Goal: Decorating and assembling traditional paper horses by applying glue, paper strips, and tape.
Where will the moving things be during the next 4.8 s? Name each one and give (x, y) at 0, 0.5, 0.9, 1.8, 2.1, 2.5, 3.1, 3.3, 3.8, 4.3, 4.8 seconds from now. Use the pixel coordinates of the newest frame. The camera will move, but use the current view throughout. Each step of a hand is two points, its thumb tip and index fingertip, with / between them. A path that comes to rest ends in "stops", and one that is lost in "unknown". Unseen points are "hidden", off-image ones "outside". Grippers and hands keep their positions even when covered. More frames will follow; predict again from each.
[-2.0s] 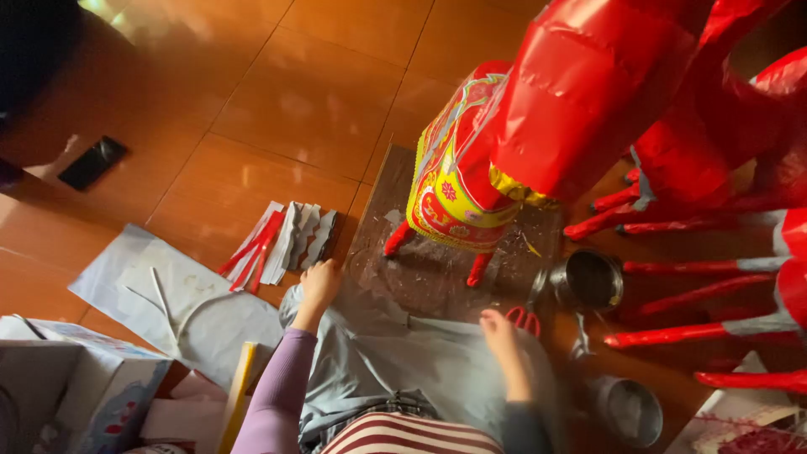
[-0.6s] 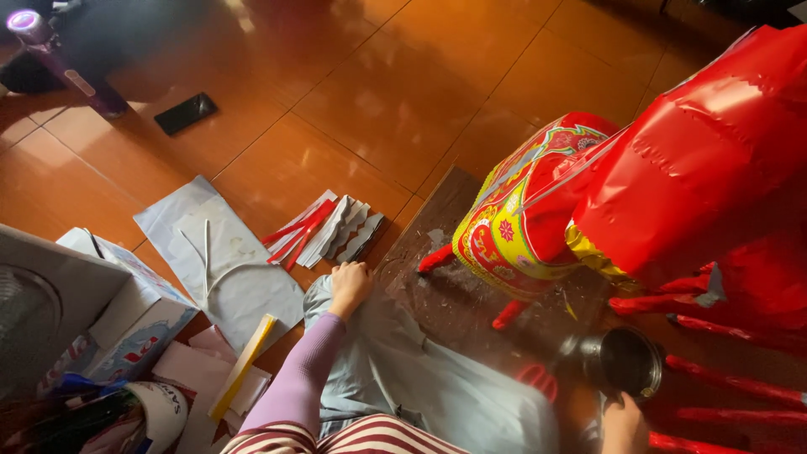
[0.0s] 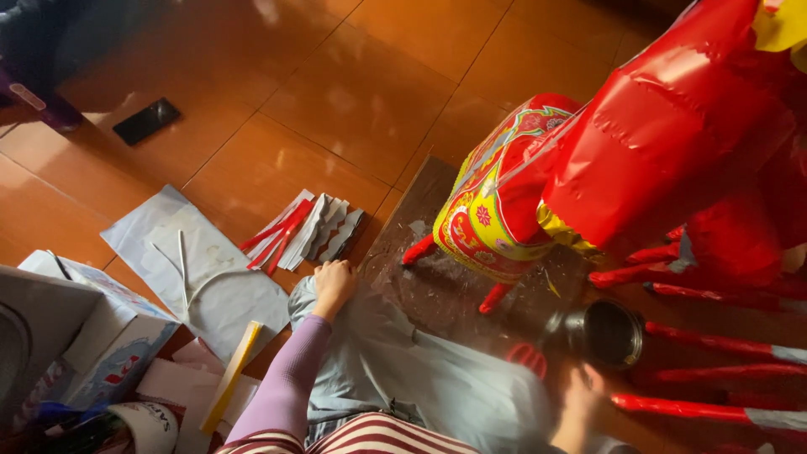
glue brush with white tip: (590, 363) (588, 353) (585, 355) (586, 350) (584, 349) (592, 343) (589, 350) (592, 353) (587, 351) (582, 350) (584, 343)
right hand: (577, 367)/(585, 362) (570, 363)/(579, 356) (569, 366)/(576, 360) (564, 357)/(566, 352) (563, 357)/(562, 351) (567, 393)/(566, 389) (567, 368)/(564, 370) (568, 369)/(566, 369) (565, 352)/(557, 360) (564, 367)/(558, 361) (565, 358)/(562, 361)

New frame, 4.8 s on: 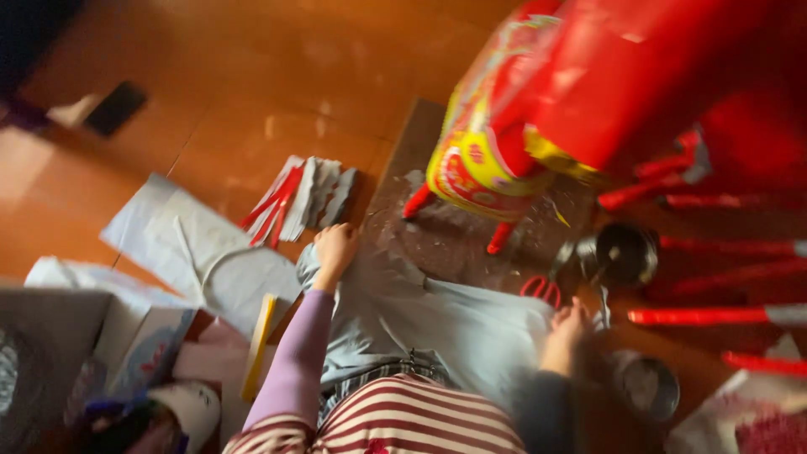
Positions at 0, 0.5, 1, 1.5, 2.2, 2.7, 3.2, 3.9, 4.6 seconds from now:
red paper horse with yellow decorations: (542, 101) (542, 101) (542, 101) (542, 101) (572, 101) (571, 94) (568, 94) (580, 102) (586, 102)
glue brush with white tip: (595, 280) (702, 265) (760, 233) (740, 214) (738, 179) (718, 172) (686, 195) (769, 144) (796, 112)
left hand: (358, 230)/(354, 230) (398, 163)/(407, 155) (431, 215)/(439, 195) (433, 210)/(443, 175) (552, 160)/(567, 137) (555, 156)/(564, 139) (556, 157)/(565, 141) (566, 159)/(572, 139) (560, 163)/(567, 151)
right hand: (577, 297)/(575, 300) (665, 303)/(655, 296) (702, 289)/(690, 283) (717, 290)/(712, 273) (748, 260)/(760, 255) (734, 241)/(747, 239) (723, 236)/(736, 237) outside outside

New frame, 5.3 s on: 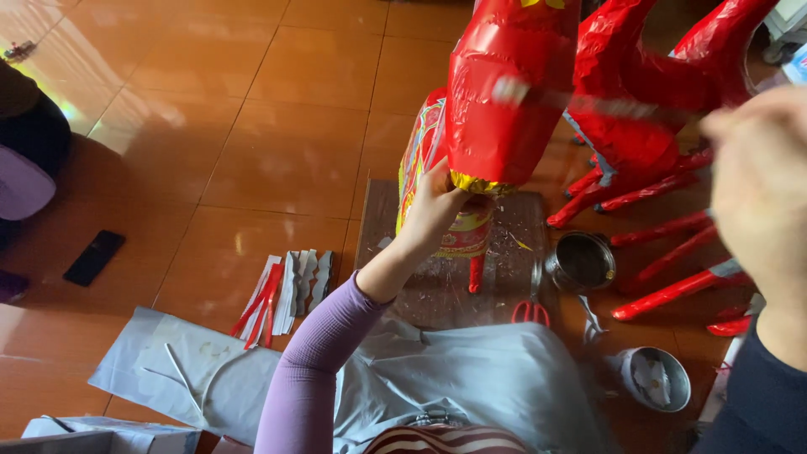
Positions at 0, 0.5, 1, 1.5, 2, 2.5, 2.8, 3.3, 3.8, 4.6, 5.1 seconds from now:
red paper horse with yellow decorations: (485, 136) (486, 136) (484, 135) (486, 135) (484, 135) (480, 132) (474, 130) (477, 141) (464, 157) (470, 147) (487, 134)
glue brush with white tip: (599, 106) (636, 95) (553, 112) (558, 115) (571, 36) (634, 73) (578, 164) (602, 202) (596, 259) (562, 242) (442, 224)
left hand: (480, 177)/(482, 166) (478, 179)/(481, 171) (474, 178)/(478, 166) (477, 180)/(478, 171) (476, 177)/(478, 164) (473, 177)/(475, 168) (467, 175)/(468, 164) (468, 178)/(471, 151) (435, 243)/(443, 228) (405, 245)/(420, 240) (415, 181)/(475, 183)
right hand: (662, 158)/(655, 154) (763, 150)/(746, 138) (665, 128)/(656, 131) (678, 133)/(653, 116) (738, 118)/(705, 107) (722, 120)/(711, 110) (647, 184)/(649, 178) (656, 200)/(661, 196) (601, 273)/(599, 276) (547, 290)/(545, 281) (445, 287)/(439, 274)

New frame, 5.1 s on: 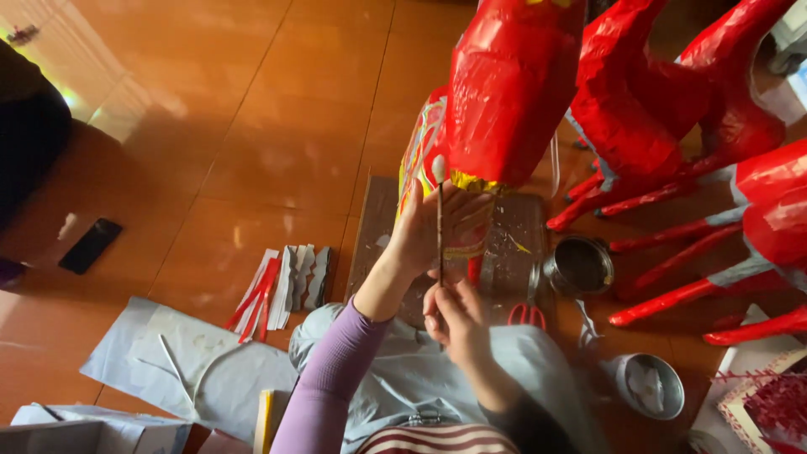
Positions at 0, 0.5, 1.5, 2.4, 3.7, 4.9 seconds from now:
red paper horse with yellow decorations: (488, 132) (489, 135) (479, 132) (475, 138) (469, 140) (485, 153)
glue brush with white tip: (440, 224) (462, 228) (505, 229) (489, 244) (537, 237) (584, 259)
left hand: (413, 180)/(474, 184) (412, 178)/(469, 177) (407, 172)/(460, 177) (401, 178)/(455, 168) (410, 183)/(453, 180) (430, 225)/(450, 202)
right hand: (442, 288)/(436, 274) (444, 298)/(454, 278) (485, 288)/(485, 274) (483, 279)/(472, 265) (523, 279)/(510, 268) (572, 260)/(574, 254)

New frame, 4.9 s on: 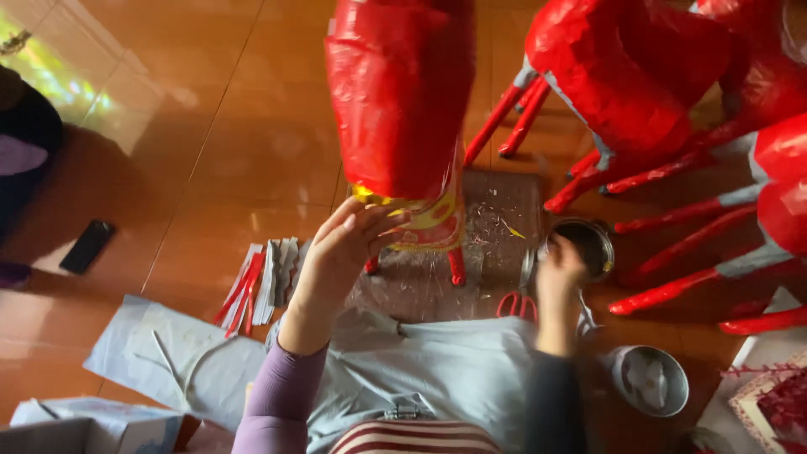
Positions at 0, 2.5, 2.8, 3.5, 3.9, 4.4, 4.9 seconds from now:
red paper horse with yellow decorations: (401, 132) (453, 138) (391, 140) stops
left hand: (345, 214)/(374, 188) (348, 254)/(349, 249) (343, 253)/(343, 252) (394, 347)/(394, 350) outside outside outside

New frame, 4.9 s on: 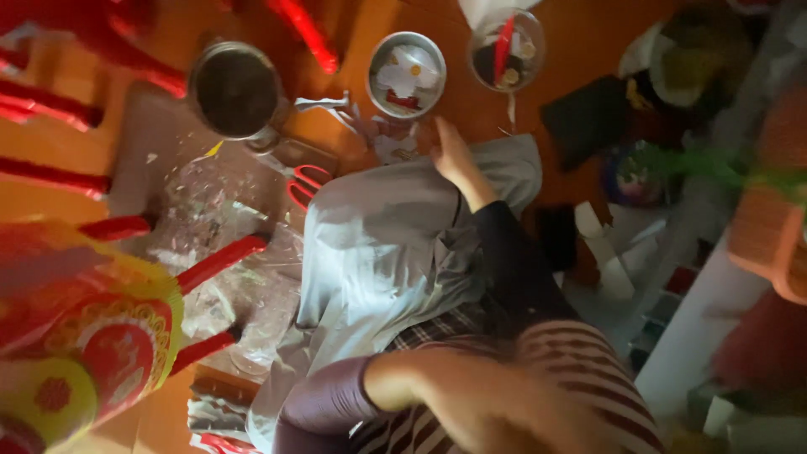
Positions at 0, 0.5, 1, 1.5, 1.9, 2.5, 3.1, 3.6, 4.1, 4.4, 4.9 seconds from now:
left hand: (542, 413)/(570, 415) (399, 228)/(398, 208) (486, 292)/(487, 282) (391, 240)/(394, 228) (391, 241)/(393, 230) (393, 238)/(396, 227) (392, 238)/(393, 226) (392, 236)/(393, 226) (392, 235)/(394, 223) (393, 234)/(394, 221) (394, 234)/(392, 217)
right hand: (431, 148)/(439, 114) (429, 119)/(431, 97) (426, 95)/(426, 83) (475, 10)/outside (474, 22)/outside (489, 53)/(501, 56) (479, 3)/outside (491, 20)/outside outside outside outside

